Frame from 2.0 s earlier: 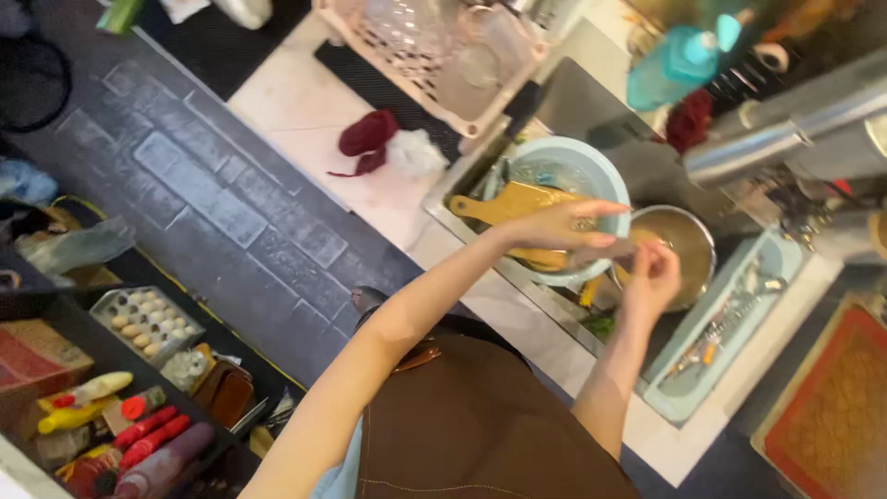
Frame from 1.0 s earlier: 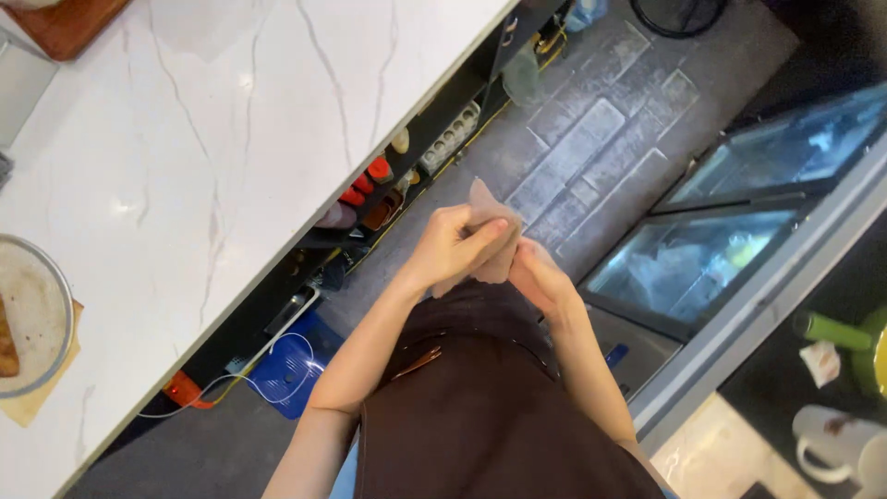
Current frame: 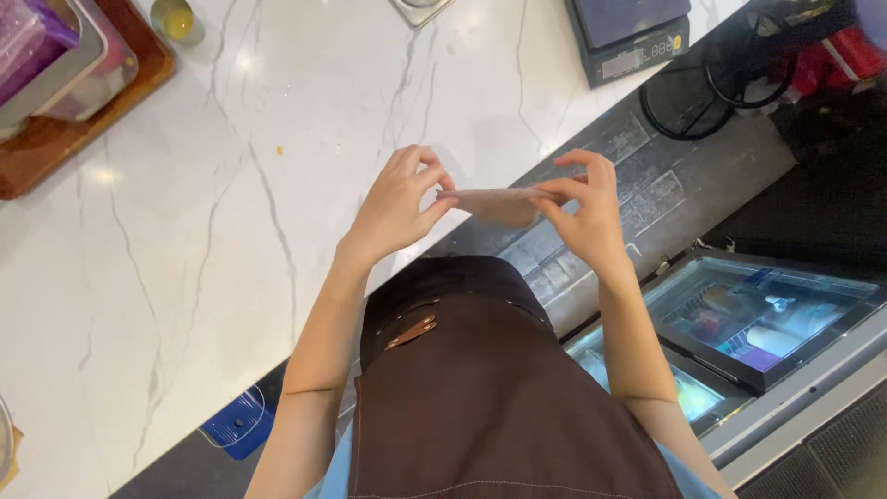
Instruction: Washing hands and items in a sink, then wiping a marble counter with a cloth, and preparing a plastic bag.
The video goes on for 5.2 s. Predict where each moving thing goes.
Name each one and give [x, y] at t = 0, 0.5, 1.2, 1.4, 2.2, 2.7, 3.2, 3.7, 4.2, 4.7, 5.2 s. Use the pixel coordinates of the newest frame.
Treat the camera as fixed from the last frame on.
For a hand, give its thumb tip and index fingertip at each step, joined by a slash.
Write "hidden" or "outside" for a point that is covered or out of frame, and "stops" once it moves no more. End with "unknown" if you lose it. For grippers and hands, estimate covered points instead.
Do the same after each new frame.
small grey-brown cloth: [496, 205] [493, 123] [512, 89] [433, 149] [504, 95] [501, 98] [346, 121] outside [387, 79] outside outside
left hand: [451, 204]/[441, 194] [487, 120]/[477, 107] [333, 183]/[320, 166] [308, 257]/[297, 241] [291, 274]/[282, 256] [319, 212]/[303, 191] [288, 219]/[276, 201] [298, 202]/[284, 186] [321, 174]/[306, 160] [339, 144]/[329, 130] [326, 141]/[313, 129]
right hand: [537, 195]/[539, 181] [522, 142]/[532, 107] [497, 115]/[521, 67] [424, 168]/[441, 124] [489, 114]/[507, 80] [503, 112]/[509, 73] [351, 147]/[349, 104] [508, 6]/outside [413, 83]/[392, 54] outside outside

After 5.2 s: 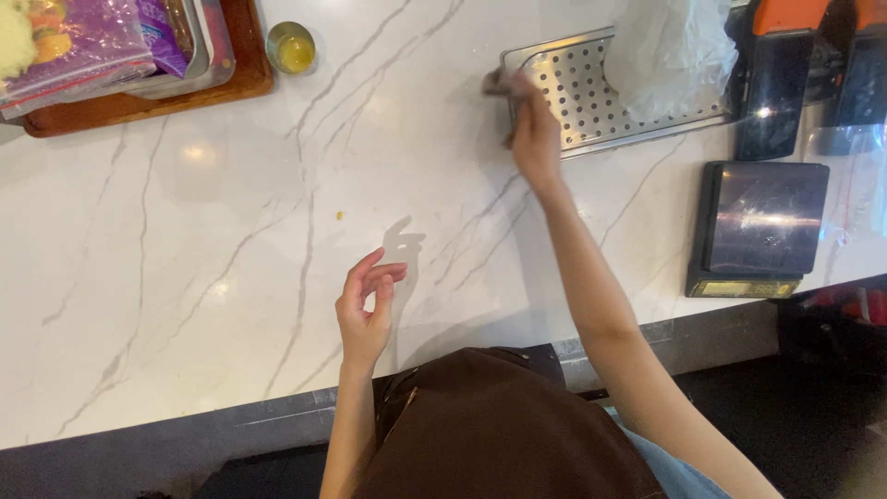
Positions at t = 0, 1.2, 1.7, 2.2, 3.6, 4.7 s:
small grey-brown cloth: [507, 91] [443, 57] [496, 101] [417, 184] [402, 100] [349, 47]
left hand: [390, 276]/[382, 252] [409, 266]/[404, 242] [405, 285]/[398, 260] [376, 338]/[371, 310] [301, 357]/[294, 334] [281, 28]/outside
right hand: [524, 108]/[515, 75] [474, 93]/[449, 47] [513, 132]/[500, 99] [416, 214]/[418, 176] [416, 94]/[402, 79] [332, 75]/[312, 43]

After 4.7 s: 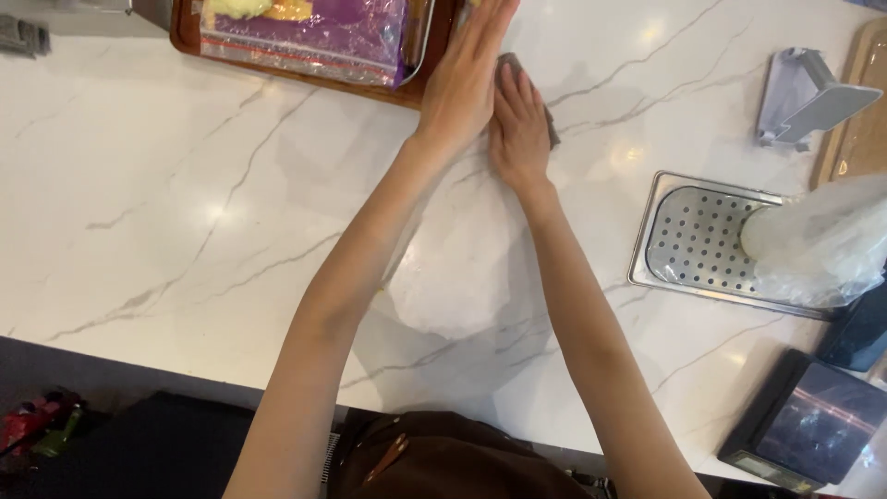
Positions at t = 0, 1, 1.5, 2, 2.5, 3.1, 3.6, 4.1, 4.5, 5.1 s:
small grey-brown cloth: [527, 97] [573, 347] [415, 287] [183, 261] [426, 370] [124, 301] [306, 324] [280, 238] [138, 253] [352, 137]
left hand: [488, 62]/outside [289, 458]/[258, 421] [209, 470]/[181, 437] outside/[63, 477] [121, 491]/[101, 455] outside/[50, 496] [86, 497]/[58, 468] [93, 489]/[65, 461] outside/[22, 497] [103, 441]/[75, 416]
right hand: [495, 114]/[494, 77] [577, 348]/[572, 319] [396, 304]/[429, 279] [191, 274]/[190, 246] [425, 381]/[441, 358] [130, 330]/[120, 296] [302, 345]/[313, 301] [278, 257]/[282, 229] [157, 264]/[143, 235] [349, 153]/[346, 121]

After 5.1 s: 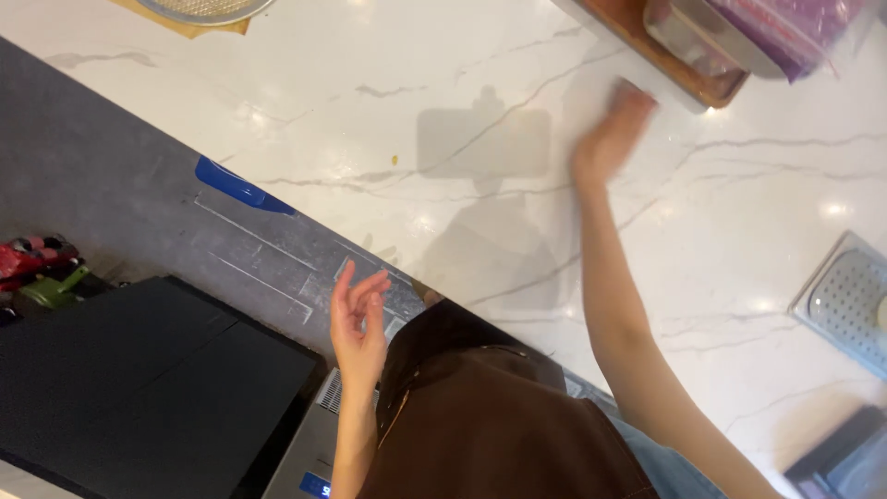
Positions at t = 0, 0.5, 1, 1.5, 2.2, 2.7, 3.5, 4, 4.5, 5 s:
small grey-brown cloth: [628, 101] [394, 111] [643, 163] outside outside [321, 55] [281, 20] [274, 11] [244, 71] [283, 106]
left hand: [377, 294]/[351, 261] [387, 279]/[361, 251] [359, 267]/[338, 234] [271, 280]/[243, 250] [278, 265]/[251, 236] [298, 262]/[271, 229] [152, 264]/[122, 235] [19, 212]/outside [51, 214]/[37, 174] outside
right hand: [613, 115]/[631, 85] [421, 134]/[400, 98] [622, 180]/[639, 150] outside outside [361, 70]/[319, 49] [282, 52]/[283, 12] [289, 24]/outside [257, 74]/[246, 61] [274, 129]/[286, 103]

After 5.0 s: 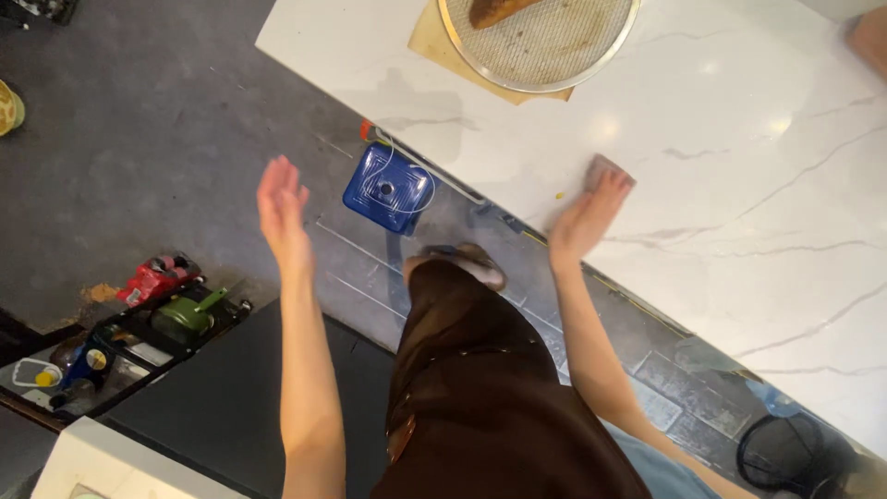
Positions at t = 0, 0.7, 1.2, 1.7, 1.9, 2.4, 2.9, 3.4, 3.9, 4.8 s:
small grey-brown cloth: [603, 176] [413, 55] outside outside outside outside outside outside outside outside
left hand: [288, 191]/[275, 167] [204, 4]/outside outside outside outside outside outside outside outside outside
right hand: [587, 196]/[606, 173] [393, 79]/[414, 46] outside outside outside outside outside outside outside outside

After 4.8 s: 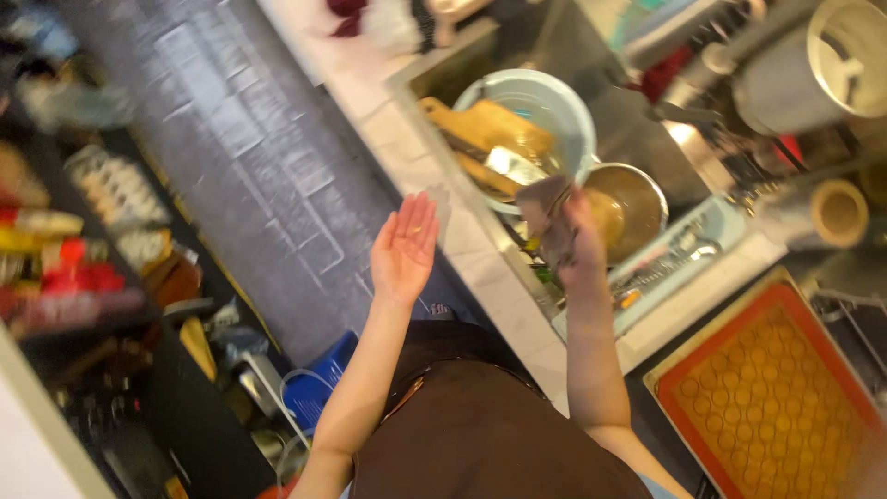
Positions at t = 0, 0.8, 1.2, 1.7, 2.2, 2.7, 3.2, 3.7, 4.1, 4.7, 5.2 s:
small grey-brown cloth: [549, 218] [606, 141] [559, 107] [573, 123] [585, 125] [571, 142] [549, 133] [546, 143] [543, 151] [542, 142] [550, 158]
left hand: [390, 216]/[408, 196] [588, 116]/[594, 128] [569, 86]/[577, 74] [576, 104]/[580, 98] [560, 139]/[568, 133] [598, 110]/[603, 100] [592, 113]/[577, 113] [563, 154]/[547, 159] [583, 118]/[585, 116] [588, 118]/[573, 121] [590, 133]/[576, 139]
right hand: [569, 201]/[564, 177] [637, 139]/[661, 124] [584, 108]/[584, 94] [616, 113]/[621, 102] [641, 107]/[643, 99] [592, 166]/[583, 176] [571, 127]/[565, 107] [560, 153]/[562, 136] [560, 175]/[549, 167] [564, 138]/[565, 125] [552, 157]/[553, 141]

